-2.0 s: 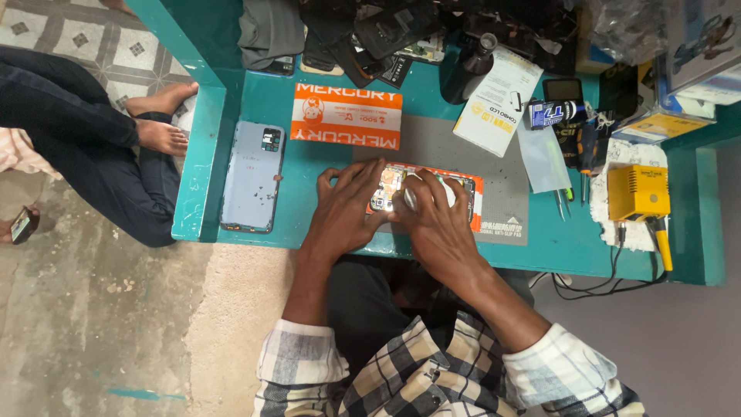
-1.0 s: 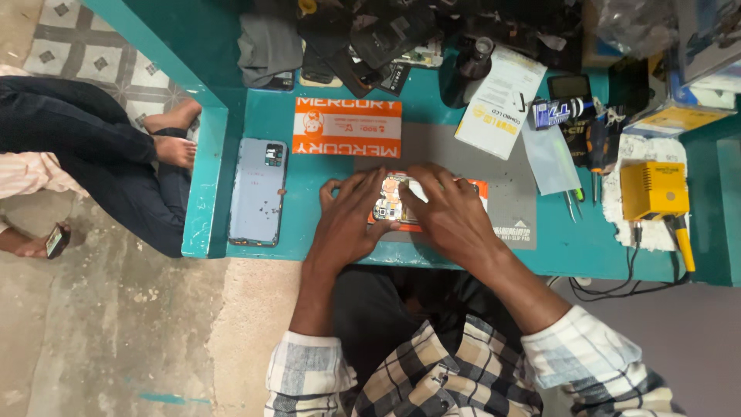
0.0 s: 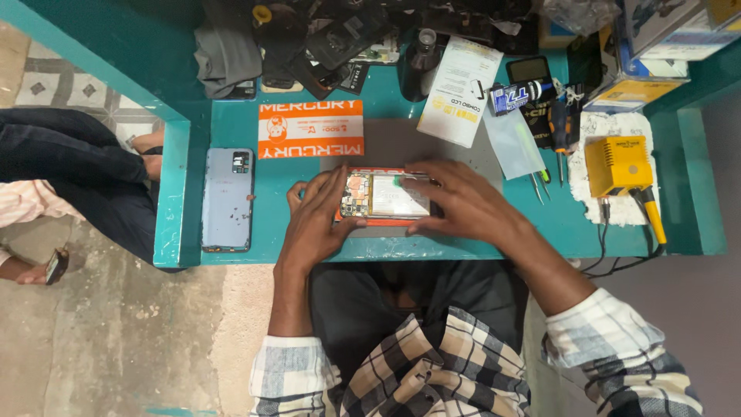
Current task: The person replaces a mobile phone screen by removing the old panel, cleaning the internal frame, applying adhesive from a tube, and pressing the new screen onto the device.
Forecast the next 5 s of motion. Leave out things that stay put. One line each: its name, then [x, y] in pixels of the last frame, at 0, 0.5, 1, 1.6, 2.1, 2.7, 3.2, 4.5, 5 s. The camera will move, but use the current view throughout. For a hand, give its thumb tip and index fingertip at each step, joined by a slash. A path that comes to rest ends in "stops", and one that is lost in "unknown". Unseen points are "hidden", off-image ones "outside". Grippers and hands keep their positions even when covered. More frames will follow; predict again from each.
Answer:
Vivo smartphone with back cover removed: [391, 196] [389, 198] [393, 193] [410, 186] [405, 232] [405, 312] [408, 322] [415, 317] [412, 316]
left hand: [366, 228]/[342, 167] [366, 228]/[343, 169] [359, 223]/[333, 164] [363, 205]/[379, 175] [351, 213]/[399, 218] [352, 256]/[394, 261] [358, 260]/[400, 274] [355, 272]/[399, 282] [357, 273]/[400, 285]
right hand: [416, 228]/[406, 180] [410, 231]/[400, 202] [419, 225]/[406, 198] [446, 205]/[420, 201] [449, 245]/[400, 246] [440, 330]/[410, 323] [455, 326]/[449, 307] [440, 313]/[440, 305] [438, 307]/[438, 306]

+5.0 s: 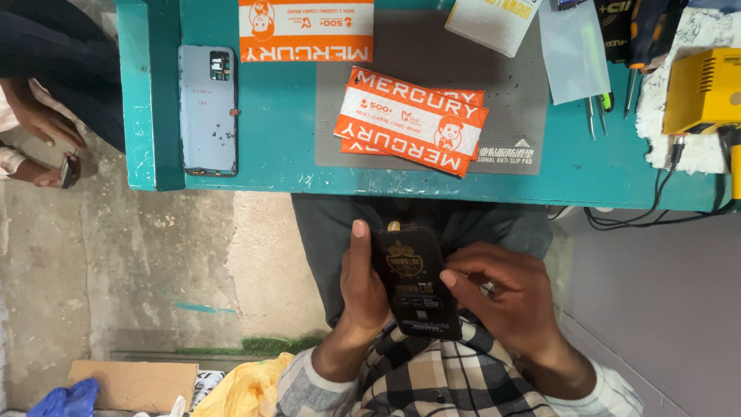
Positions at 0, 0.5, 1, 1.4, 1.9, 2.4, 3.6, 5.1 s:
Vivo smartphone with back cover removed: [416, 283] [416, 286] [420, 291] [412, 285] [405, 269] [398, 254] [405, 292] [407, 287]
left hand: [354, 229]/[406, 244] [360, 233]/[402, 257] [370, 242]/[412, 270] [356, 234]/[404, 254] [342, 218]/[392, 226] [332, 203]/[381, 200] [362, 206]/[403, 208] [361, 205]/[401, 207]
right hand: [448, 276]/[448, 274] [447, 264]/[448, 269] [452, 251]/[446, 246] [449, 259]/[442, 249] [438, 266]/[430, 251] [437, 265]/[429, 250] [436, 303]/[402, 210] [440, 300]/[402, 212]

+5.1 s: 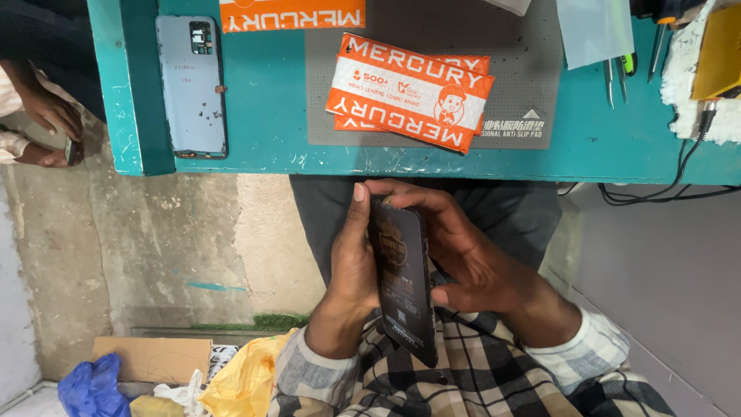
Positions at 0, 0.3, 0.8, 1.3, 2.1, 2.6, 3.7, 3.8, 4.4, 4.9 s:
Vivo smartphone with back cover removed: [403, 278] [404, 280] [408, 286] [406, 291] [407, 293] [405, 291] stops
left hand: [354, 190]/[399, 189] [355, 192]/[399, 195] [363, 205]/[407, 214] [377, 209]/[409, 221] [379, 208]/[412, 223] stops
right hand: [433, 297]/[394, 199] [434, 299]/[399, 204] [438, 305]/[400, 210] [434, 305]/[402, 215] [435, 303]/[400, 213] stops

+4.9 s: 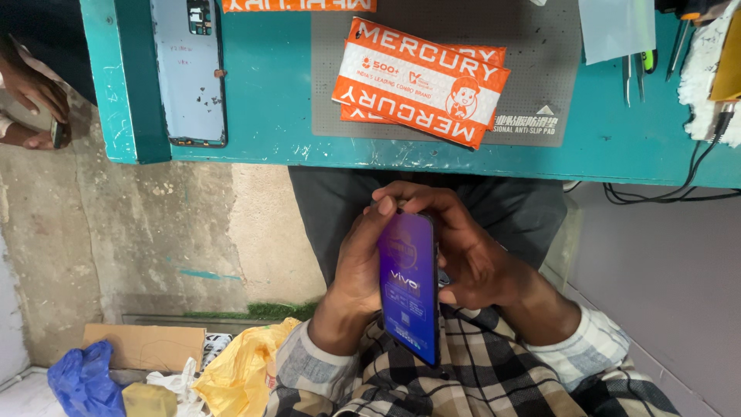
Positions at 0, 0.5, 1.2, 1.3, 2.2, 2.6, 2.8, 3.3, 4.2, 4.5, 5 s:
Vivo smartphone with back cover removed: [409, 286] [400, 250] [402, 226] [401, 225] [398, 216] [397, 211] [397, 212] [410, 205] [434, 187] [430, 185] [427, 181]
left hand: [382, 199]/[420, 219] [350, 174]/[401, 187] [344, 158]/[395, 166] [344, 157]/[395, 164] [341, 153]/[389, 163] [337, 152]/[387, 161] [334, 153]/[384, 156] [323, 155]/[388, 149] [331, 153]/[403, 150] [338, 147]/[408, 147] [337, 146]/[408, 147]
right hand: [432, 302]/[408, 204] [453, 267]/[431, 233] [444, 263]/[441, 263] [446, 262]/[441, 259] [451, 240]/[450, 242] [452, 228]/[451, 233] [451, 229]/[453, 242] [474, 209]/[466, 212] [510, 177]/[485, 189] [496, 178]/[428, 194] [499, 174]/[425, 197]

